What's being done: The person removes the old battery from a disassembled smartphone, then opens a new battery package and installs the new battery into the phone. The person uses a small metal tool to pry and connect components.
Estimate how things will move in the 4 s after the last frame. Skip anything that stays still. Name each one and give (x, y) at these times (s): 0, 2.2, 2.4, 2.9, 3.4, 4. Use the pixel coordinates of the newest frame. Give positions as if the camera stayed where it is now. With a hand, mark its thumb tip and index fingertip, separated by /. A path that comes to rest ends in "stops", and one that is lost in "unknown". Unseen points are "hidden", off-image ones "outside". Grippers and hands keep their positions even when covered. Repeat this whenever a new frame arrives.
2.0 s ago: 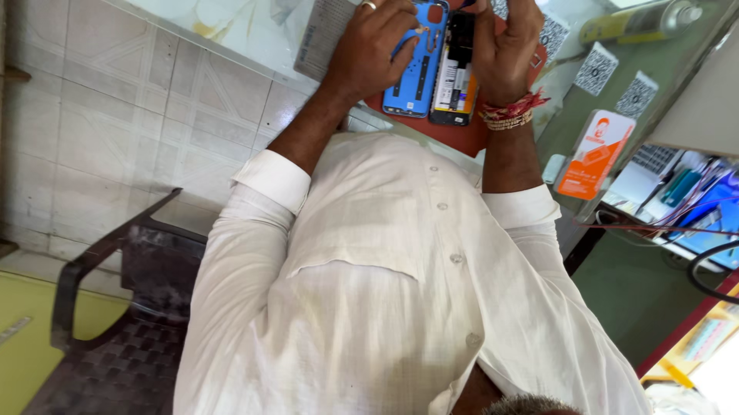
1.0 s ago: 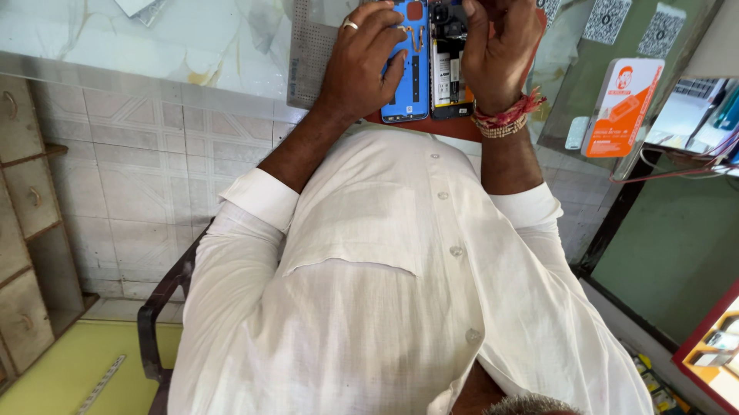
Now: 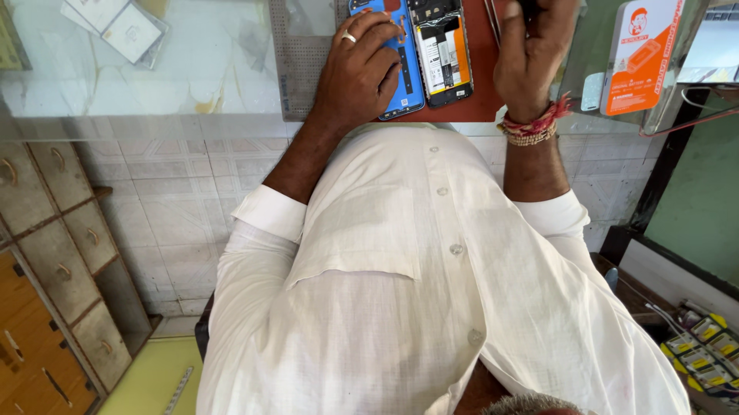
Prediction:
blue phone back cover: (395, 60) (395, 60) (395, 60) (395, 60) (395, 60) (324, 46)
black and blue screwdriver: (527, 9) hidden (526, 32) hidden hidden (539, 20)
left hand: (396, 67)/(395, 61) (380, 42)/(369, 47) (367, 37)/(354, 47) (348, 45)/(339, 57) (347, 39)/(335, 53) (298, 17)/(284, 32)

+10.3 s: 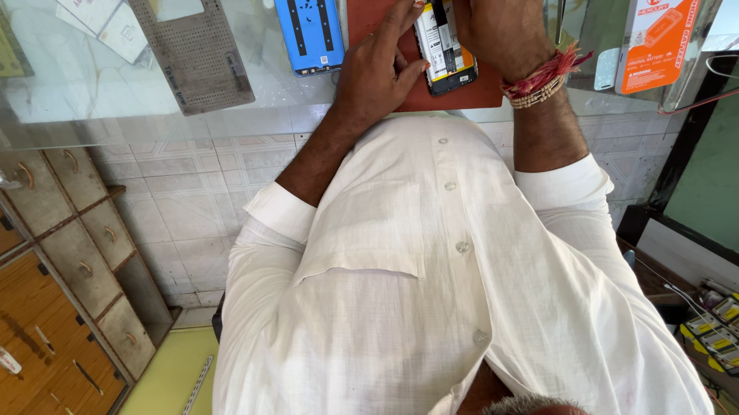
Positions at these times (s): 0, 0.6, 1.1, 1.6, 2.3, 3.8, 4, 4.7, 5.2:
opened smartphone with exposed battery: (445, 40) (448, 41) (454, 39) (401, 27) (387, 26) (415, 30) (411, 34) (411, 35) (416, 29)
left hand: (424, 66)/outside (428, 60)/outside (427, 66)/outside (378, 55)/(362, 12) outside outside outside/(439, 2) outside/(432, 7) outside

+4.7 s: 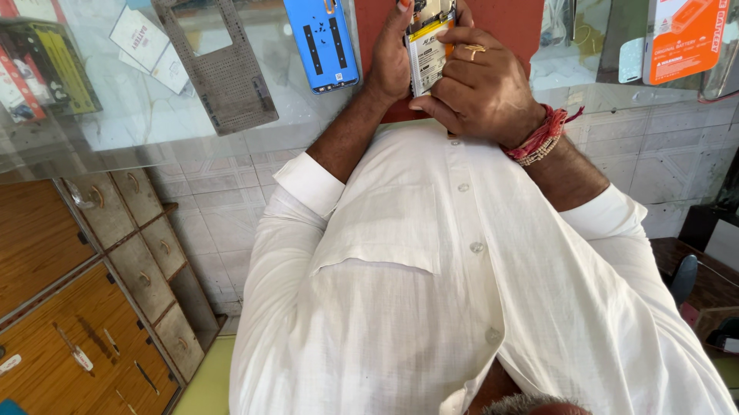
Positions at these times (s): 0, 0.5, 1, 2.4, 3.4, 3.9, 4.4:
opened smartphone with exposed battery: (430, 46) (435, 41) (443, 39) (462, 49) (474, 45) (403, 33) (322, 21)
left hand: (402, 2)/(450, 19) (412, 1)/(449, 8) (424, 8)/(456, 17) outside outside outside outside
right hand: (408, 109)/(442, 96) (406, 102)/(442, 95) (408, 107)/(451, 97) (589, 71)/(598, 79) unknown

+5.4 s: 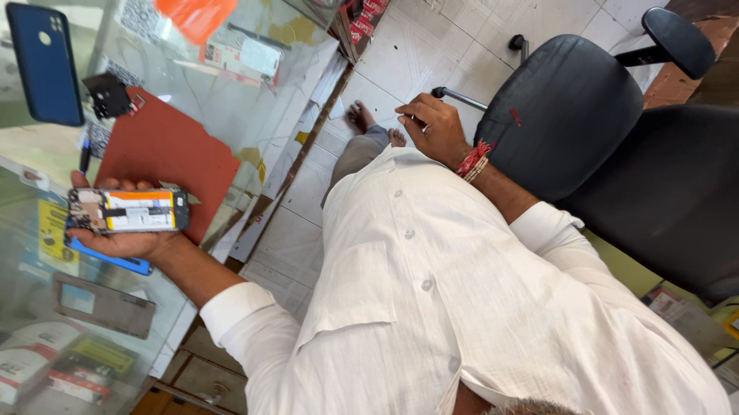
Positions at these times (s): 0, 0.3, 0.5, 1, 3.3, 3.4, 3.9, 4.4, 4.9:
opened smartphone with exposed battery: (128, 211) (171, 224) (208, 180) (289, 144) (274, 137) (274, 140) (282, 153) (279, 176) (271, 260)
left hand: (68, 233)/(72, 177) (110, 249)/(115, 190) (131, 194)/(160, 126) (217, 137)/(289, 77) (196, 142)/(253, 69) (196, 147)/(254, 74) (215, 166)/(263, 90) (223, 192)/(248, 113) (225, 272)/(245, 208)
right hand: (403, 117)/(400, 112) (398, 122)/(397, 118) (395, 117)/(395, 115) (396, 113)/(396, 109) outside unknown

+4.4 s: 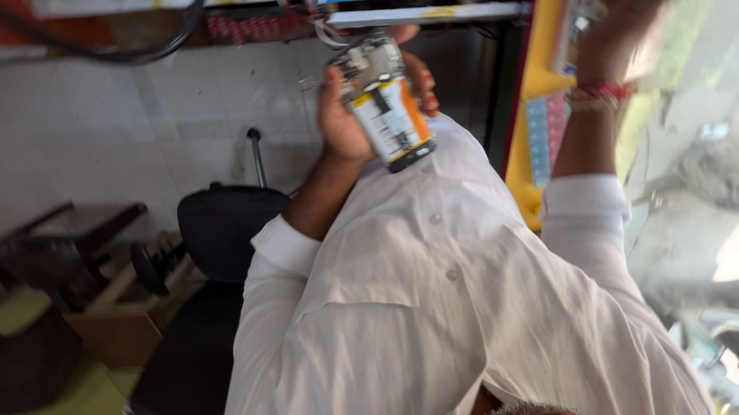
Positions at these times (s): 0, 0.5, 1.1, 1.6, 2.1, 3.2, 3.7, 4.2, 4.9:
opened smartphone with exposed battery: (382, 101) (297, 171) (265, 244) (188, 281) (133, 242) (200, 141) (229, 98) (206, 89) (208, 92)
thin metal pry tool: hidden (440, 141) (431, 125) (306, 192) (262, 204) (338, 120) (334, 73) (304, 109) (293, 110)
left hand: (323, 71)/(407, 29) (239, 148)/(319, 104) (195, 246)/(253, 203) (129, 297)/(158, 241) (62, 265)/(102, 180) unknown
right hand: outside (441, 130)/(444, 126) (447, 106)/(433, 111) (308, 175)/(305, 172) (271, 183)/(285, 193) (315, 121)/(322, 109) (313, 75)/(321, 66) (272, 105)/(291, 96) (258, 111)/(282, 102)

